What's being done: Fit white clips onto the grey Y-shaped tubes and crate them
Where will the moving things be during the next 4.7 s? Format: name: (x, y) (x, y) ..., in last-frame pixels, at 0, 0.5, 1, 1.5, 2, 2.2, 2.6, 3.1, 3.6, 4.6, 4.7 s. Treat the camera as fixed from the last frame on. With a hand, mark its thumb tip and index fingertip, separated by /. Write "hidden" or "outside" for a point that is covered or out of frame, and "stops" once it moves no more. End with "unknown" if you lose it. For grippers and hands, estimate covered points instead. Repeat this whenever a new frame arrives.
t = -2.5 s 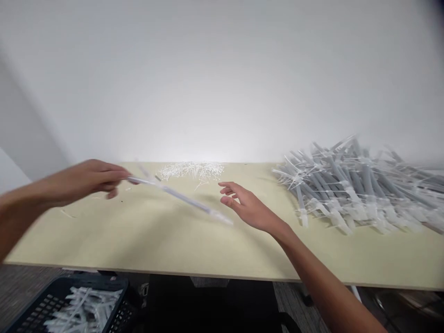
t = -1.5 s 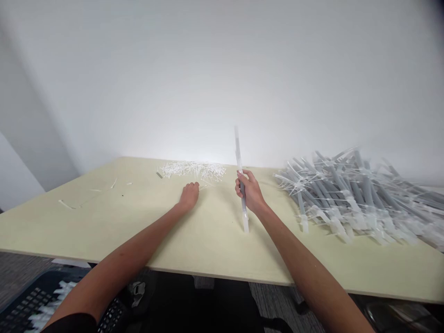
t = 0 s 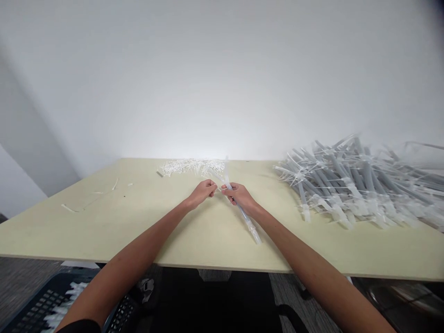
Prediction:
left hand: (218, 186)/(216, 189) (207, 182)/(206, 184) (217, 187)/(217, 188) (218, 188)/(219, 190) (223, 193)/(224, 194) (224, 192)/(224, 194) (224, 191)/(226, 194) (224, 190)/(226, 194) (224, 189)/(224, 194) (222, 191)/(220, 195) (221, 192)/(220, 195)
right hand: (223, 191)/(223, 188) (234, 178)/(231, 181) (231, 184)/(230, 180) (235, 177)/(233, 180) (232, 176)/(229, 184) (230, 178)/(230, 184) (229, 181)/(232, 182) (227, 183)/(231, 182) (224, 185)/(229, 184) (225, 186)/(226, 181) (226, 184)/(226, 181)

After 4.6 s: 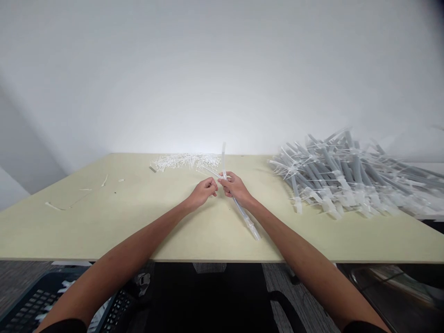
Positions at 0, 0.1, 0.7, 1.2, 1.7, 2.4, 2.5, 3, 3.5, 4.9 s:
left hand: (217, 186)/(215, 189) (216, 187)/(214, 190) (216, 178)/(218, 186) (218, 179)/(216, 185) (217, 180)/(217, 185) (219, 182)/(219, 190) (219, 183)/(218, 194) (216, 179)/(218, 188) (217, 179)/(218, 183) (201, 184)/(204, 181)
right hand: (220, 180)/(220, 175) (221, 179)/(221, 175) (223, 175)/(218, 175) (220, 175)/(216, 178) (219, 177)/(219, 182) (222, 175)/(221, 179) (222, 175)/(221, 179) (221, 175)/(217, 176) (220, 174)/(218, 182) (227, 173)/(226, 177)

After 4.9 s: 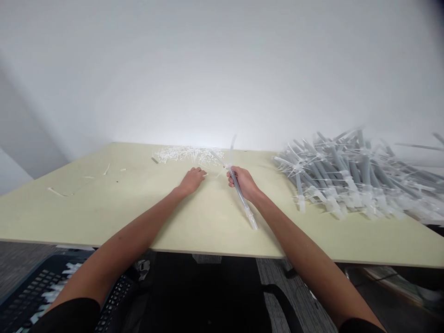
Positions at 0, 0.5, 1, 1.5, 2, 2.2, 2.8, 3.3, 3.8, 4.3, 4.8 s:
white zip-tie clip: hidden (205, 166) (209, 164) (214, 167) (219, 174) (221, 174) stops
left hand: (203, 178)/(207, 175) (204, 167)/(206, 164) (208, 163)/(208, 163) (210, 166)/(209, 165) (214, 172)/(216, 172) (216, 174)/(218, 174) (219, 177)/(221, 177) (220, 176)/(223, 173) (221, 176)/(223, 176) (222, 176)/(221, 179) (223, 175)/(221, 179)
right hand: (232, 167)/(229, 172) (232, 169)/(240, 158) (237, 164)/(245, 159) (230, 167)/(228, 167) (227, 171)/(227, 172) (230, 168)/(227, 170) (230, 165)/(227, 173) (226, 169)/(227, 177) (224, 172)/(226, 176) (224, 171)/(227, 174) (221, 174)/(224, 171)

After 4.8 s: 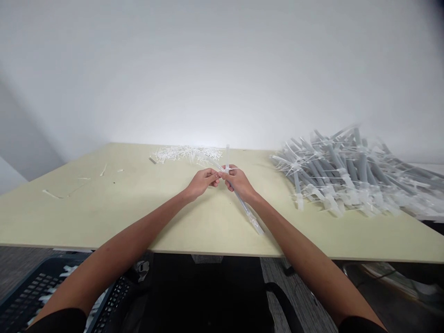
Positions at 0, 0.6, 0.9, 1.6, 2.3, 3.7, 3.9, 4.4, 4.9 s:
left hand: (221, 174)/(220, 179) (217, 178)/(214, 180) (216, 174)/(216, 179) (209, 165)/(199, 174) (194, 159)/(220, 164) (197, 157)/(223, 163) (196, 156)/(223, 163) (218, 170)/(221, 185) (221, 174)/(217, 186)
right hand: (220, 174)/(222, 170) (225, 168)/(225, 171) (227, 166)/(225, 170) (228, 166)/(225, 171) (236, 162)/(234, 167) (238, 162)/(237, 167) (238, 162)/(236, 167) (227, 166)/(228, 171) (223, 169)/(228, 174)

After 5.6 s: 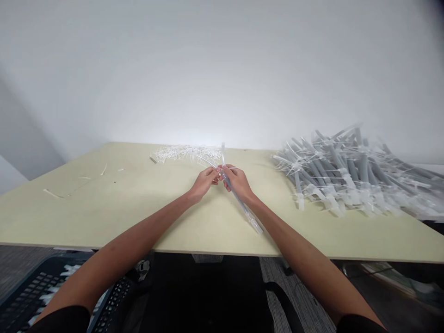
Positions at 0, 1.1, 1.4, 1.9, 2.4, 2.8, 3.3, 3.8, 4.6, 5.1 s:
left hand: (220, 169)/(220, 176) (222, 173)/(216, 186) (222, 172)/(219, 186) (222, 171)/(221, 178) (222, 171)/(220, 177) (219, 173)/(218, 185) (213, 165)/(219, 168) (215, 167)/(215, 174) (214, 166)/(219, 175) (219, 172)/(221, 179)
right hand: (225, 166)/(221, 175) (223, 169)/(224, 178) (226, 166)/(226, 179) (224, 167)/(223, 180) (225, 166)/(222, 178) (225, 168)/(223, 169) (227, 170)/(222, 160) (222, 170)/(239, 154) (227, 165)/(223, 171) (226, 166)/(226, 168)

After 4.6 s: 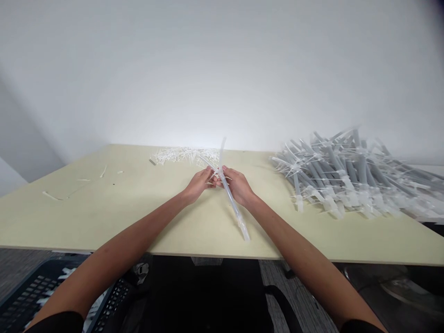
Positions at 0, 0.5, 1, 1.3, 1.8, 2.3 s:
grey Y-shaped tube: (229, 195) (232, 196) (230, 192) (223, 199) (239, 183) (238, 181)
left hand: (212, 167)/(217, 177) (217, 174)/(219, 180) (217, 174)/(217, 178) (214, 169)/(215, 175) (200, 167)/(202, 167) (207, 165)/(208, 167)
right hand: (225, 167)/(221, 172) (224, 168)/(225, 170) (225, 167)/(225, 170) (219, 178)/(219, 180) (238, 166)/(231, 165) (236, 163)/(232, 163)

